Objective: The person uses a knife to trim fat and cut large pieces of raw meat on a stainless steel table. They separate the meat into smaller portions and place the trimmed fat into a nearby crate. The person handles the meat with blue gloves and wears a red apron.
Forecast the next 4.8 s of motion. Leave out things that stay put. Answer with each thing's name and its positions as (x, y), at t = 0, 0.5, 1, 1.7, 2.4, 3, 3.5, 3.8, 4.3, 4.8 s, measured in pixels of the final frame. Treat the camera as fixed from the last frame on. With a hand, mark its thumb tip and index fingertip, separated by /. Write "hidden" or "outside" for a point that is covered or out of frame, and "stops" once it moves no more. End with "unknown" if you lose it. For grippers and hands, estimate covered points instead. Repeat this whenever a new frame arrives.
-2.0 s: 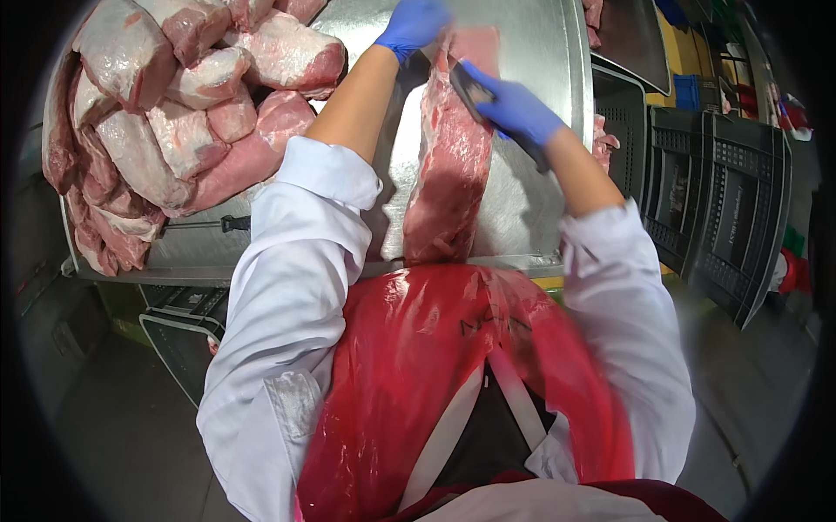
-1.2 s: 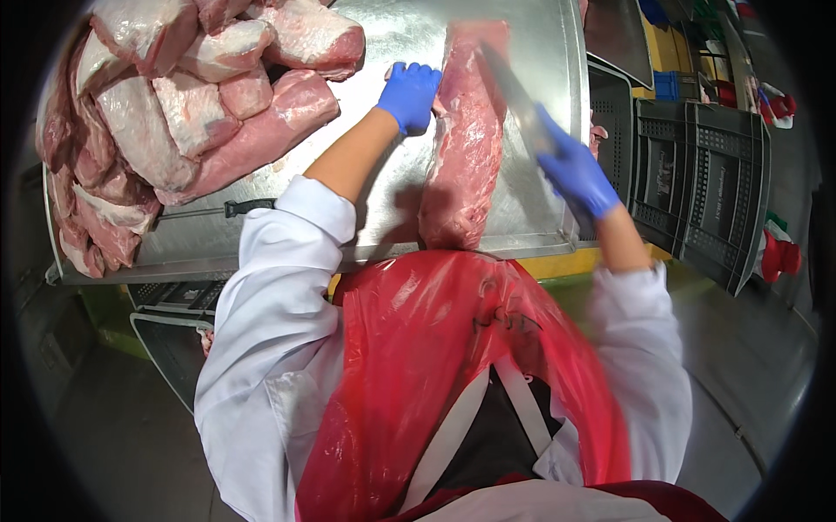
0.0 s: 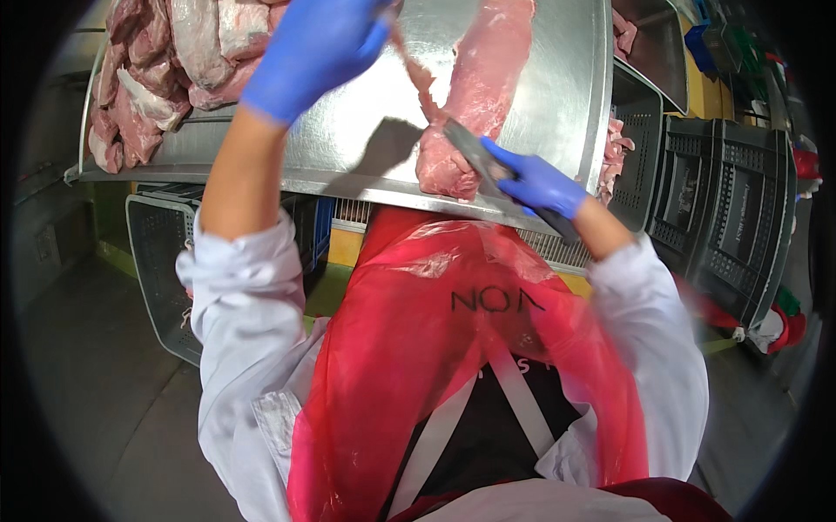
large black-handled knife: (494, 172) (521, 109) (600, 131) (595, 178) (547, 149) (557, 91) (539, 116) (580, 191) (554, 92) (549, 128)
long pork loin: (481, 91) (481, 91) (511, 111) (485, 143) (417, 120) (461, 127) (467, 138) (466, 134) (472, 124) (471, 122)
thin strip of meat trimming: (415, 72) (167, 268) hidden hidden hidden hidden hidden hidden hidden hidden
left hand: (375, 14)/outside (137, 328)/(129, 334) (468, 152)/(471, 128) (527, 128)/(518, 97) (406, 110)/(411, 68) (442, 160)/(445, 110) (447, 163)/(454, 117) (516, 99)/(500, 71) (528, 69)/(517, 67) (528, 60)/(520, 54)
right hand: (501, 182)/(481, 140) (519, 129)/(526, 92) (588, 144)/(612, 120) (577, 197)/(606, 180) (531, 162)/(561, 142) (549, 92)/(571, 83) (529, 122)/(537, 112) (563, 196)/(590, 163) (552, 99)/(573, 81) (549, 127)/(544, 90)

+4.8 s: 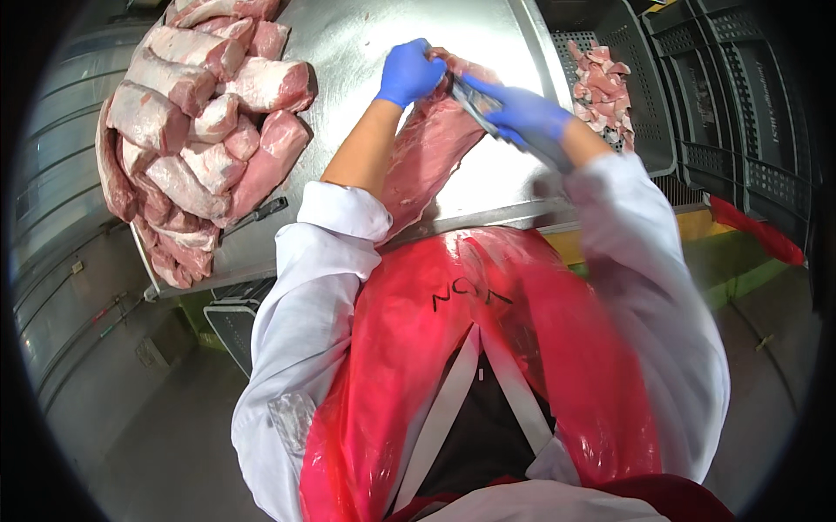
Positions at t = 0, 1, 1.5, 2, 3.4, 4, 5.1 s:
large black-handled knife: (494, 117) (480, 133) (434, 144) (453, 164) (457, 164) (436, 230) (467, 100)
long pork loin: (428, 146) (415, 163) (415, 163) (415, 163) (454, 127) (436, 148) (436, 138)
thin strip of meat trimming: (440, 60) (189, 104) (196, 355) (263, 350) hidden hidden hidden
thin strip of meat trimming: hidden hidden hidden hidden (408, 85) (376, 178) (251, 391)
left hand: (439, 60)/(432, 57) (193, 99)/(193, 92) (170, 362)/(165, 353) (322, 264)/(303, 249) (415, 93)/(414, 96) (383, 105)/(395, 101) (242, 388)/(244, 379)
right hand: (493, 118)/(469, 81) (490, 150)/(471, 108) (443, 163)/(434, 120) (447, 179)/(448, 133) (447, 159)/(445, 119) (438, 235)/(431, 190) (462, 126)/(472, 83)

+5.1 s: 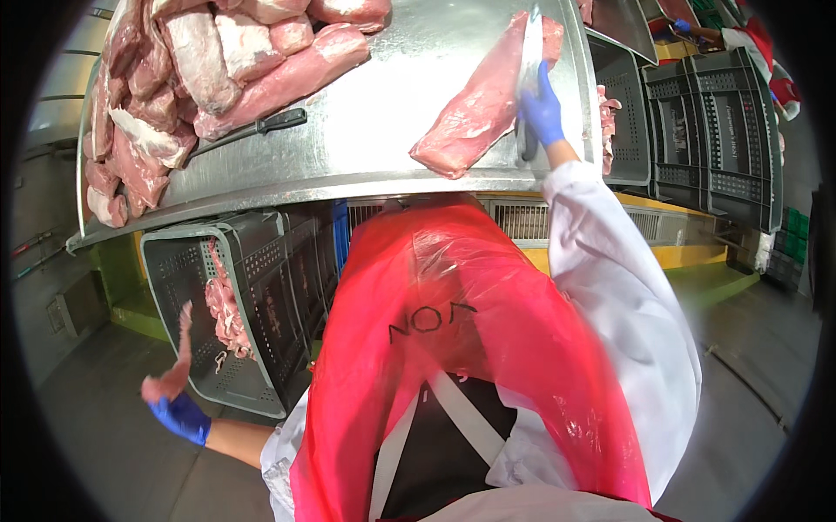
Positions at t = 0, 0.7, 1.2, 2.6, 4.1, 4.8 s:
large black-handled knife: (530, 76) (622, 139) (634, 162) (567, 73) (542, 62) (522, 52)
long pork loin: (490, 99) (424, 71) (488, 81) (467, 80) (478, 73) (479, 70)
left hand: (167, 355)/(170, 346) (439, 73)/(414, 61) (505, 134)/(504, 116) (485, 72)/(473, 69) (514, 32)/(498, 31) (509, 16)/(501, 19)
right hand: (520, 94)/(538, 66) (612, 153)/(633, 136) (627, 170)/(644, 158) (560, 77)/(580, 54) (551, 82)/(543, 54) (531, 71)/(515, 42)

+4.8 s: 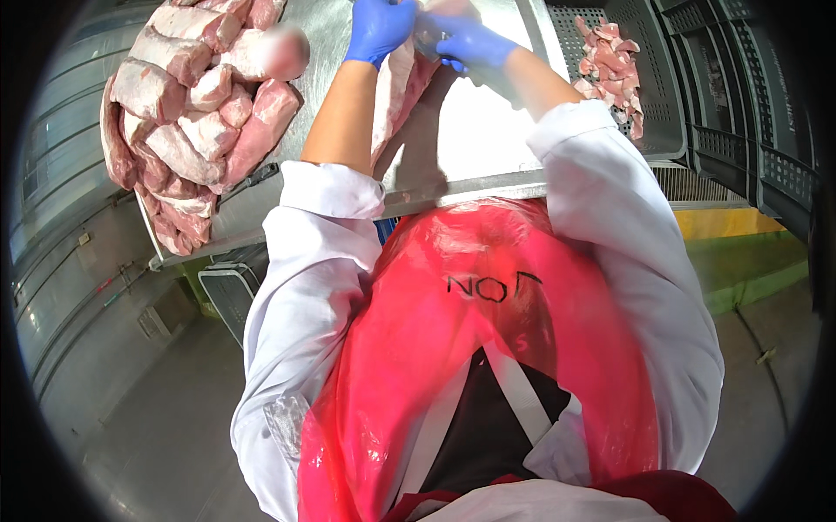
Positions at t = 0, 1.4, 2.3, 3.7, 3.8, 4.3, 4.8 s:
large black-handled knife: (434, 37) (462, 123) (352, 162) (376, 155) (389, 150) (343, 120) (385, 157)
long pork loin: (405, 72) (403, 92) (403, 92) (403, 92) (403, 92) (393, 94) (389, 96)
thin strip of meat trimming: (421, 16) hidden (335, 126) hidden hidden hidden hidden
left hand: (398, 3)/(393, 10) (399, 39)/(398, 46) (359, 64)/(319, 60) (351, 218)/(355, 222) (349, 226)/(352, 228) (350, 164)/(353, 170) (357, 164)/(355, 164)
right hand: (450, 57)/(424, 27) (434, 112)/(433, 103) (376, 190)/(366, 158) (415, 147)/(368, 150) (430, 143)/(381, 146) (358, 136)/(328, 105) (418, 157)/(374, 151)

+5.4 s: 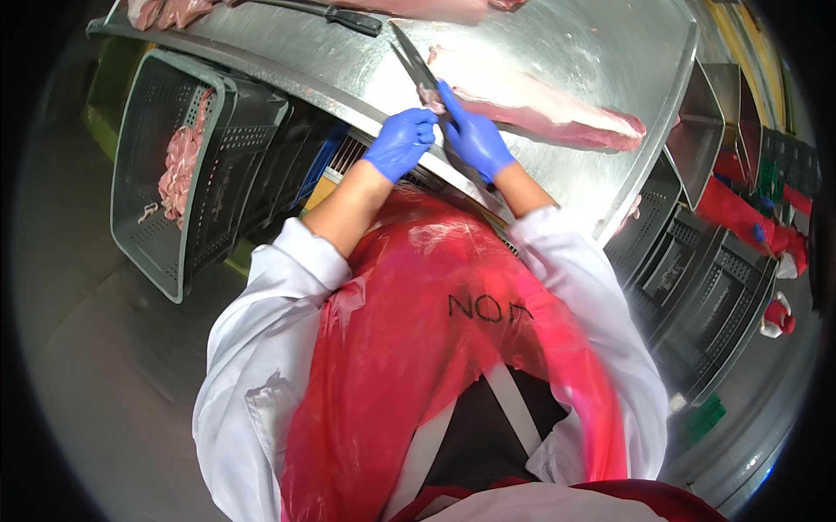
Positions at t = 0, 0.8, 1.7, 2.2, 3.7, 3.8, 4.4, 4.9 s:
large black-handled knife: (434, 98) (639, 177) (615, 210) (612, 168) (616, 178) (613, 159) (585, 190) (583, 150)
long pork loin: (536, 104) (536, 104) (532, 113) (527, 101) (506, 93) (502, 89) (522, 107) (530, 102)
left hand: (427, 115)/(429, 116) (404, 77)/(394, 46) (582, 162)/(593, 150) (573, 124)/(588, 111) (599, 145)/(590, 135) (599, 143)/(589, 134) (614, 120)/(607, 116) (635, 115)/(629, 119)
right hand: (454, 133)/(447, 91) (617, 180)/(646, 178) (601, 212)/(625, 210) (602, 169)/(625, 169) (604, 184)/(632, 177) (598, 179)/(622, 164) (585, 191)/(604, 165) (581, 152)/(600, 131)

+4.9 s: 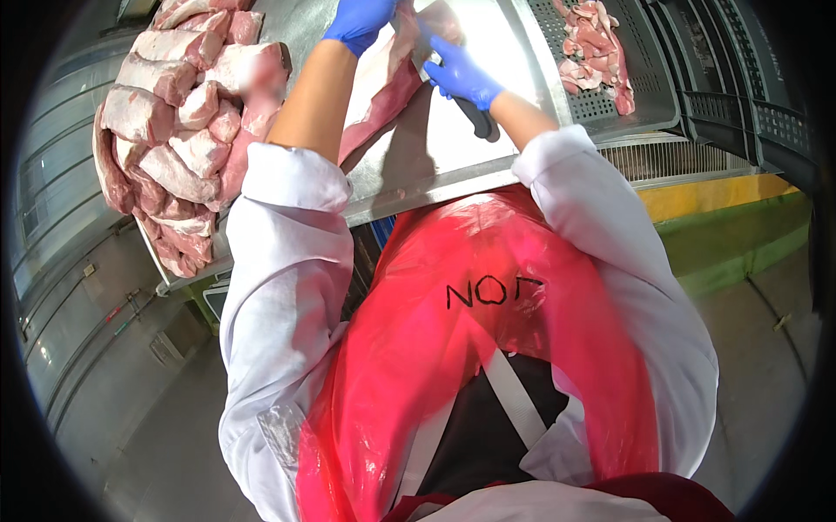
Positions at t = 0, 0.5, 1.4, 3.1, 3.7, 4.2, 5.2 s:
large black-handled knife: (438, 68) (436, 125) (377, 107) (333, 193) (320, 203) (326, 161) (425, 62)
long pork loin: (385, 85) (364, 96) (364, 96) (364, 96) (364, 96) (364, 96) (371, 100)
long wide strip of pork fat: (404, 26) (377, 51) (334, 82) (217, 256) (190, 256) (302, 71) hidden
left hand: outside/(407, 4) outside outside (116, 224)/(122, 220) (183, 270)/(188, 254) (248, 237)/(248, 208) (344, 146)/(317, 132)
right hand: (434, 75)/(427, 36) (435, 122)/(418, 80) (391, 124)/(375, 88) (327, 185)/(312, 156) (324, 206)/(310, 181) (335, 173)/(311, 134) (435, 84)/(432, 43)

